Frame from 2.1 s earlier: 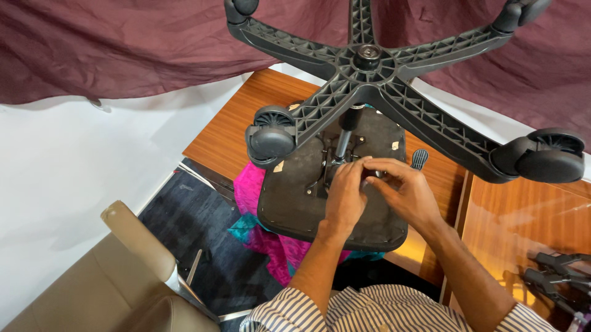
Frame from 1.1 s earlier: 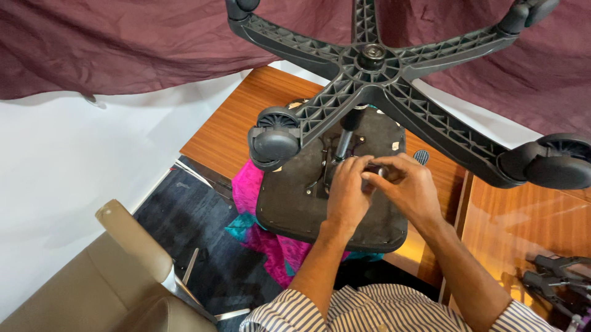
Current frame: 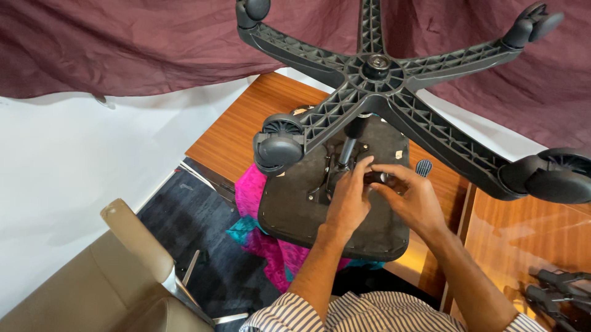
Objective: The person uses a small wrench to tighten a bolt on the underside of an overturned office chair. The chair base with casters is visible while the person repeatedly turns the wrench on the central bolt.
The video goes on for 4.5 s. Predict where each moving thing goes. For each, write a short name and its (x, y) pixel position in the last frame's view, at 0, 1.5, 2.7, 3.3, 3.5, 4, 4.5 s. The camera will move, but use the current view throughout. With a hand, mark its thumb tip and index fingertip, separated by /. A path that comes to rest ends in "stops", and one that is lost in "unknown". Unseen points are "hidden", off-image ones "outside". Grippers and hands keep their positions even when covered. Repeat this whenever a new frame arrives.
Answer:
dark-handled screwdriver-style wrench: (371, 177) (374, 177) (377, 178) (397, 219) (397, 230) (396, 226) (385, 216)
left hand: (369, 187)/(371, 156) (370, 185)/(373, 160) (369, 183)/(372, 163) (398, 224)/(401, 209) (398, 243)/(395, 233) (394, 253)/(381, 235) (385, 224)/(380, 212)
right hand: (371, 188)/(371, 166) (370, 186)/(373, 164) (372, 185)/(376, 167) (394, 225)/(394, 209) (394, 234)/(396, 219) (392, 225)/(393, 211) (382, 224)/(383, 209)

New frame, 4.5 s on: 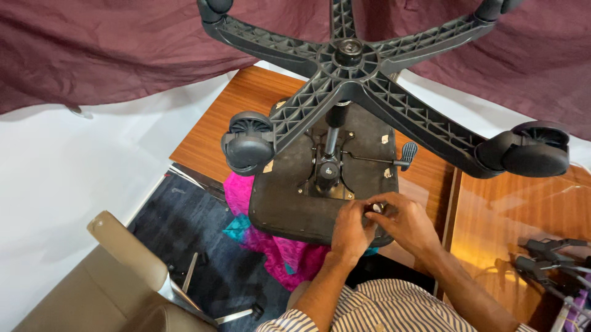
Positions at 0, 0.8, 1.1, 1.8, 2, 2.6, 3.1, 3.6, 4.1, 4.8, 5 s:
right hand: (370, 217)/(370, 202) (366, 219)/(365, 201) (367, 213)/(360, 198) (370, 212)/(368, 197) (372, 208)/(376, 199) (373, 215)/(367, 198) (371, 214)/(368, 200) (376, 204)/(382, 198) (375, 209)/(371, 197) (375, 202)/(378, 198) (374, 209)/(371, 198)

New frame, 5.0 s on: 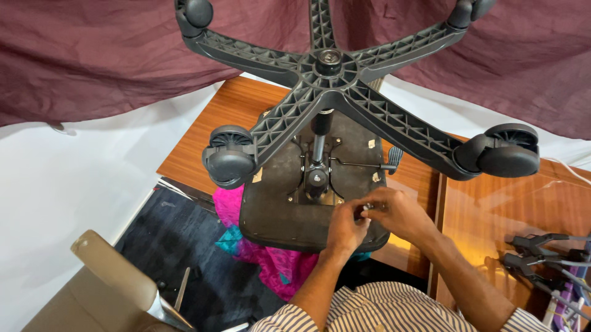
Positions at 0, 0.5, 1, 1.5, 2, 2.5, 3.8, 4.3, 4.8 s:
dark-handled screwdriver-style wrench: (363, 208) (361, 211) (365, 207) (364, 209) (364, 208) (362, 204) (363, 207) (369, 202) (349, 174)
left hand: (369, 214)/(368, 205) (370, 214)/(368, 207) (371, 212)/(369, 203) (368, 215)/(364, 203) (371, 215)/(364, 204) (369, 211)/(363, 202) (366, 213)/(367, 198) (364, 212)/(356, 200) (336, 175)/(320, 162)
right hand: (363, 213)/(360, 202) (363, 207)/(368, 202) (364, 214)/(358, 198) (366, 210)/(372, 198) (364, 206)/(369, 199) (361, 209)/(363, 195) (364, 216)/(355, 201) (374, 206)/(375, 190) (359, 185)/(362, 166)

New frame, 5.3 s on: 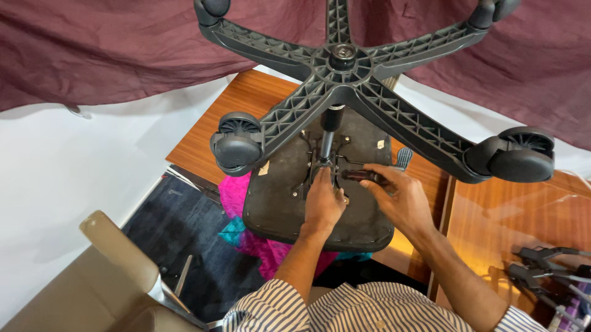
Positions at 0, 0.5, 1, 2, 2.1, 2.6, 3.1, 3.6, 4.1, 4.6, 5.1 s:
left hand: (341, 190)/(327, 168) (344, 184)/(337, 178) (350, 182)/(355, 168) (359, 186)/(362, 169) (356, 181)/(357, 168) (357, 183)/(362, 164) (356, 184)/(362, 165) (360, 184)/(359, 168) (351, 180)/(356, 162) (357, 181)/(362, 160) (359, 181)/(357, 167)
right hand: (363, 185)/(367, 166) (358, 183)/(364, 170) (361, 180)/(366, 164) (363, 183)/(374, 171) (364, 182)/(378, 183) (357, 182)/(361, 161) (354, 184)/(355, 166) (368, 174)/(371, 171) (358, 177)/(365, 156) (359, 178)/(357, 161) (366, 178)/(370, 169)

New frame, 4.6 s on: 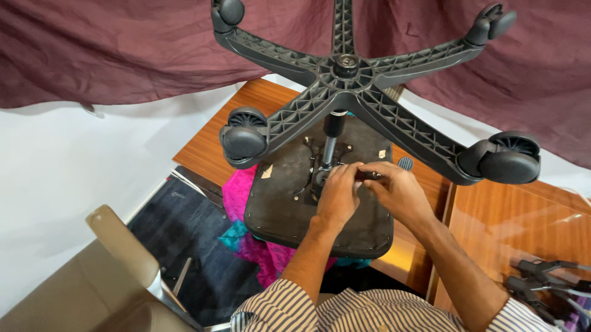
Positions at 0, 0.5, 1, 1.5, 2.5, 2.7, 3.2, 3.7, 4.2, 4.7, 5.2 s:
dark-handled screwdriver-style wrench: (364, 175) (363, 174) (364, 176) (365, 184) (365, 184) (366, 186) (362, 182) (373, 188) (371, 214) (372, 206) (370, 205)
left hand: (356, 184)/(361, 163) (358, 183)/(356, 170) (352, 189)/(357, 169) (359, 190)/(365, 173) (361, 191)/(360, 179) (363, 192)/(368, 172) (360, 192)/(359, 178) (351, 204)/(335, 184) (362, 251)/(346, 230) (368, 248)/(352, 227) (368, 246)/(354, 224)
right hand: (358, 178)/(356, 163) (364, 180)/(369, 172) (361, 187)/(368, 168) (364, 191)/(358, 170) (365, 188)/(369, 182) (362, 193)/(359, 173) (367, 187)/(369, 182) (380, 198)/(379, 180) (374, 221)/(372, 206) (374, 210)/(374, 199) (373, 210)/(373, 199)

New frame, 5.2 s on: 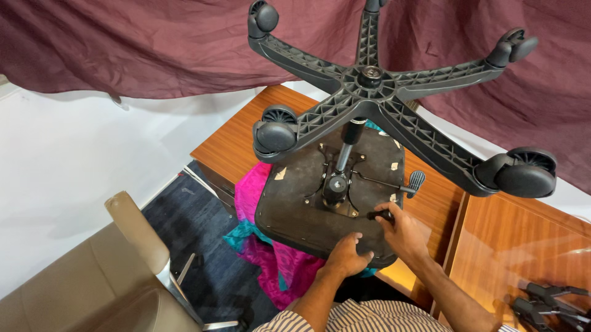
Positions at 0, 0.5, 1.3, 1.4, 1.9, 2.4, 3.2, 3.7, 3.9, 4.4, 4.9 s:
dark-handled screwdriver-style wrench: (376, 215) (378, 217) (376, 218) (375, 218) (378, 218) (383, 221) (377, 220) (376, 217) (372, 209) (352, 197) (349, 198)
left hand: (371, 256)/(358, 234) (371, 255)/(358, 235) (375, 238)/(360, 213) (375, 237)/(363, 214) (382, 241)/(369, 216) (383, 246)/(370, 219) (384, 249)/(370, 218) (384, 248)/(371, 219) (378, 243)/(366, 217) (359, 214)/(347, 194) (357, 200)/(355, 187)
right hand: (378, 220)/(379, 209) (379, 220)/(381, 211) (378, 221)/(380, 211) (379, 221)/(380, 212) (381, 221)/(381, 213) (384, 226)/(384, 217) (380, 229)/(381, 224) (380, 225)/(381, 220) (375, 213)/(376, 206) (348, 185)/(358, 180) (351, 201)/(341, 192)

